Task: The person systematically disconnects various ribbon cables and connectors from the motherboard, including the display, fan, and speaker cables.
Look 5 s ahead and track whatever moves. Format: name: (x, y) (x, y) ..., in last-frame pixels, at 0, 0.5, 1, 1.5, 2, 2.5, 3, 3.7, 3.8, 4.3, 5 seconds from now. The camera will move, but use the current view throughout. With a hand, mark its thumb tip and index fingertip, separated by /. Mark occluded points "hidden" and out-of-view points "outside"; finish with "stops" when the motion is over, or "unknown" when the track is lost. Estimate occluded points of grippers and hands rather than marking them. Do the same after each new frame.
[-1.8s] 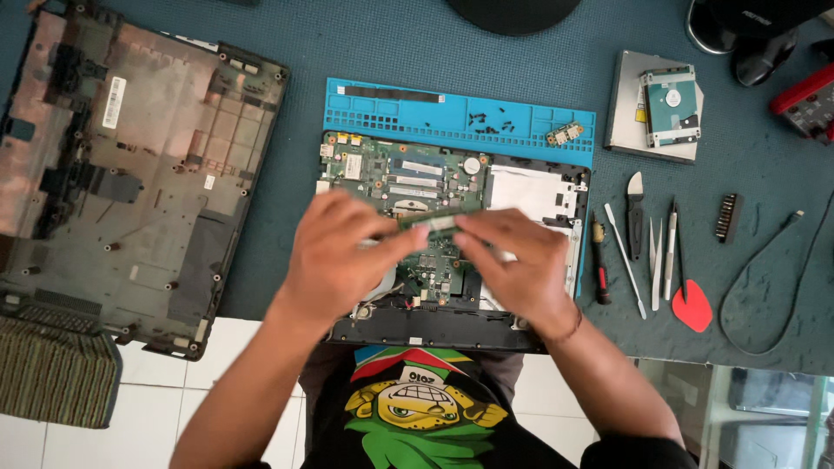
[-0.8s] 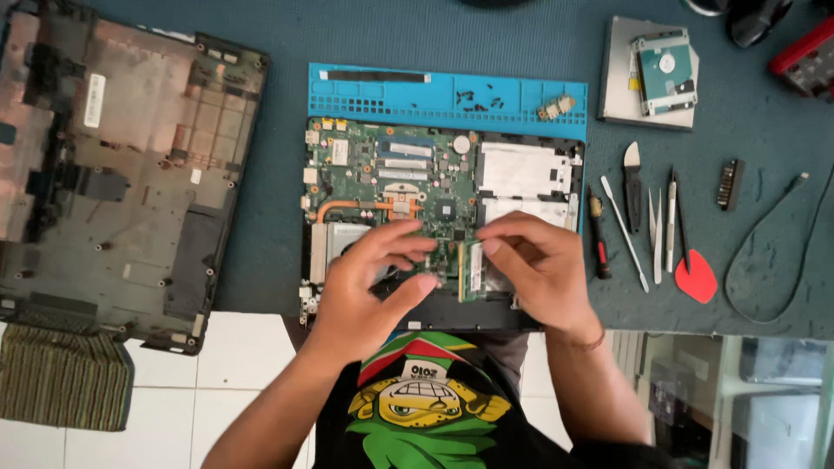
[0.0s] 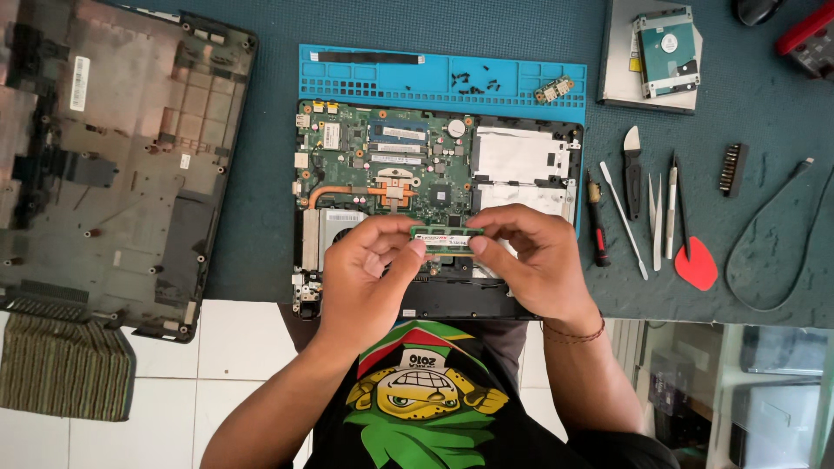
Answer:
green RAM module: (446, 241) (448, 241) (448, 239) (448, 236) (450, 236) (447, 233) (447, 230) (444, 230) (443, 228) (407, 230) (180, 239)
left hand: (419, 245)/(421, 226) (419, 251)/(424, 229) (421, 249)/(426, 227) (421, 246)/(426, 225) (422, 246)/(427, 225) (418, 241)/(426, 214) (420, 246)/(425, 218) (422, 243)/(428, 242) (409, 243)/(427, 249) (363, 248)/(386, 258) (164, 271)/(145, 270)
right hand: (473, 243)/(472, 225) (473, 240)/(471, 222) (474, 236)/(471, 218) (473, 233)/(471, 218) (475, 234)/(472, 218) (475, 234)/(472, 212) (472, 228)/(476, 209) (470, 224)/(470, 219) (478, 222)/(474, 221) (442, 231)/(452, 213) (222, 225)/(221, 205)

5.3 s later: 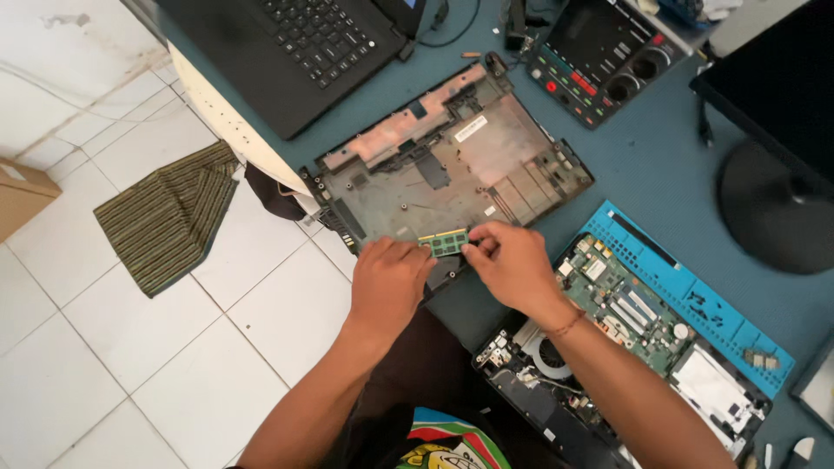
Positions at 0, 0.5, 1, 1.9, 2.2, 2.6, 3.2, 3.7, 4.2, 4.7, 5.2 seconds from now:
left hand: (434, 259)/(426, 256) (439, 248)/(432, 255) (439, 259)/(433, 255) (630, 323)/(637, 316) (635, 307)/(640, 297) (625, 284)/(628, 278) (629, 286)/(619, 266) (627, 283)/(623, 272) stops
right hand: (467, 249)/(471, 240) (468, 242)/(469, 240) (466, 263)/(472, 236) (662, 369)/(667, 350) (678, 363)/(679, 349) (685, 324)/(687, 312) (667, 315)/(669, 318) (672, 319)/(670, 318) (672, 319)/(670, 320) (670, 322)/(670, 322) (672, 318)/(674, 310)

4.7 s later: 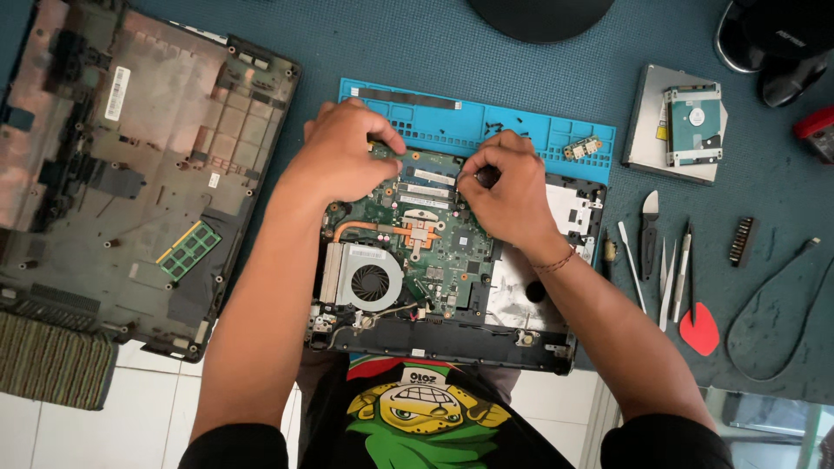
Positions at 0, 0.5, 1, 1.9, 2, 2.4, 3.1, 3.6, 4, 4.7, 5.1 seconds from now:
blue RAM module: (431, 176) (429, 176) (431, 176) (435, 169) (437, 168) (449, 181) (450, 256) (432, 259) (317, 267) (177, 269) (185, 264)
left hand: (395, 166)/(397, 158) (393, 169)/(399, 163) (404, 172)/(400, 172) (409, 159)/(405, 159) (410, 156)/(407, 152) (416, 167)/(426, 165) (414, 245)/(428, 232) (405, 263)/(415, 239) (292, 285)/(293, 270) (147, 295)/(139, 286) (158, 287)/(148, 281)
right hand: (469, 179)/(467, 180) (458, 180)/(457, 170) (453, 174)/(451, 171) (455, 160)/(454, 164) (459, 161)/(456, 162) (473, 172)/(468, 176) (470, 248)/(458, 239) (451, 255)/(439, 244) (327, 253)/(318, 236) (187, 248)/(181, 246) (193, 243)/(189, 243)

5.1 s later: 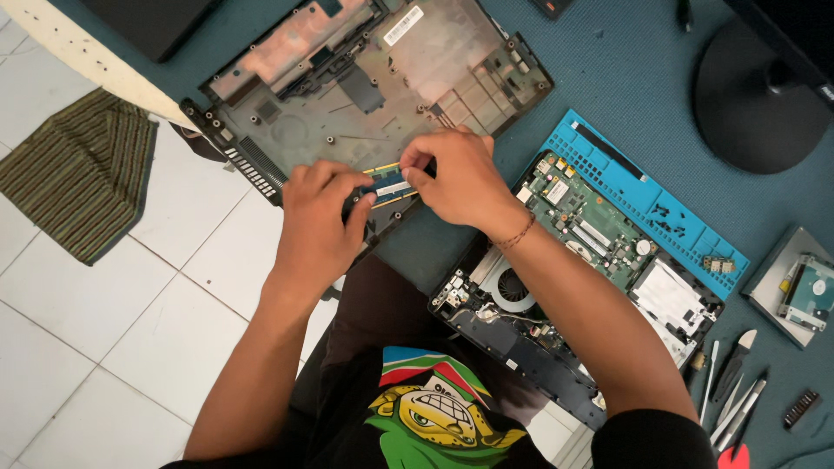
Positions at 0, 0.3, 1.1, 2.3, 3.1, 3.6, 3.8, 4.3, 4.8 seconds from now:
thin grey laptop cable: (502, 314) (502, 314) (502, 314) (507, 314) (505, 289) (472, 282) (482, 287) (493, 279) (505, 284)
left hand: (369, 195)/(368, 186) (370, 198)/(372, 188) (535, 283)/(534, 280) (512, 336)/(516, 322) (524, 319)/(514, 316) (507, 309)/(499, 313) (510, 315)/(508, 313) (516, 309)/(513, 306) (517, 306)/(521, 304)
right hand: (408, 174)/(404, 173) (412, 175)/(411, 171) (611, 328)/(609, 321) (549, 350)/(572, 316) (645, 331)/(643, 315) (538, 338)/(551, 325) (539, 330)/(545, 325) stops

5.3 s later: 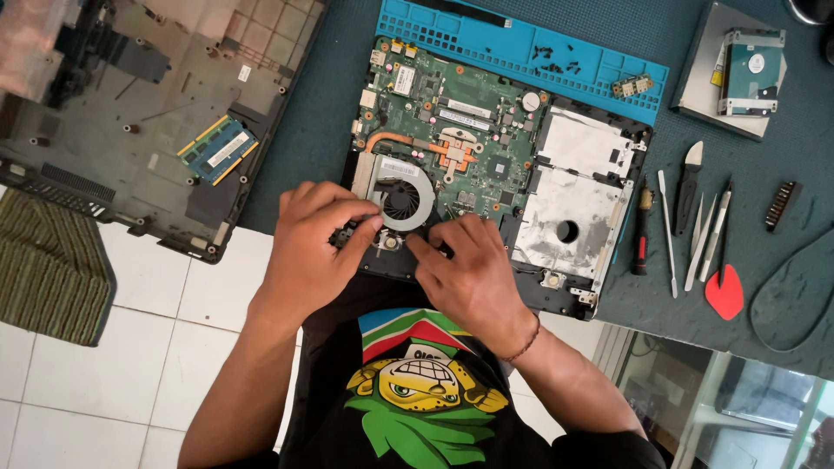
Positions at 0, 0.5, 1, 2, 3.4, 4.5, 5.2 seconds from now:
thin grey laptop cable: (382, 206) (386, 210) (415, 243) (405, 248) stops
left hand: (379, 215)/(378, 212) (376, 221)/(382, 219) (395, 247)/(396, 249) (370, 165)/(359, 135) (383, 180)/(357, 135) (380, 176)/(351, 133) (365, 151)/(363, 132)
right hand: (429, 249)/(410, 244) (430, 241)/(421, 235) (472, 209)/(467, 200) (436, 209)/(442, 200) (438, 199)/(437, 169) (440, 190)/(428, 157) (440, 196)/(427, 159)

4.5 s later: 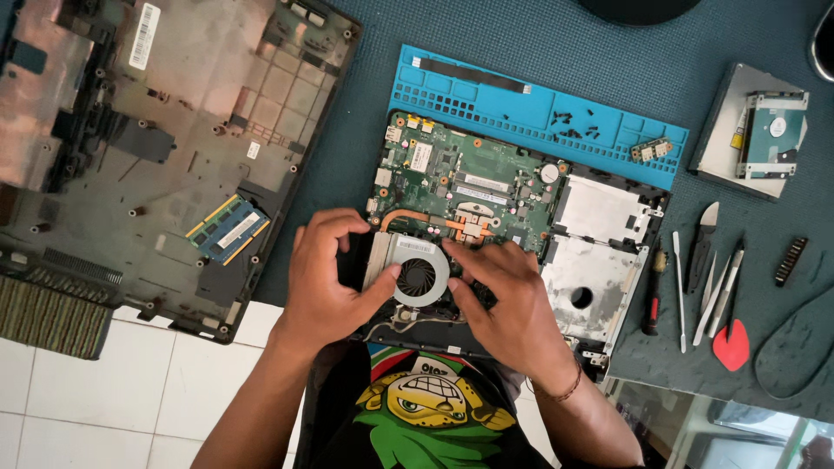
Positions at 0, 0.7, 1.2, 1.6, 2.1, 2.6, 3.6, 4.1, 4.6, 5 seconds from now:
red and black screwdriver: (654, 293) (654, 293) (654, 293) (654, 293) (654, 293) (654, 293) (654, 293) (654, 293) (667, 301) (643, 324)
left hand: (395, 264)/(366, 223) (382, 247)/(379, 225) (380, 251)/(371, 223) (364, 231)/(369, 224) (369, 225)/(365, 205) (374, 219)/(364, 192) (596, 351)/(599, 331) (624, 395)/(632, 362) (623, 400)/(641, 365) (635, 389)/(646, 341)
right hand: (456, 276)/(445, 244) (456, 282)/(444, 248) (459, 282)/(445, 252) (467, 293)/(452, 268) (623, 282)/(642, 262) (610, 287)/(628, 272) (649, 324)/(667, 316) (677, 337)/(703, 332) (677, 318)/(692, 317) (665, 343)/(665, 332)

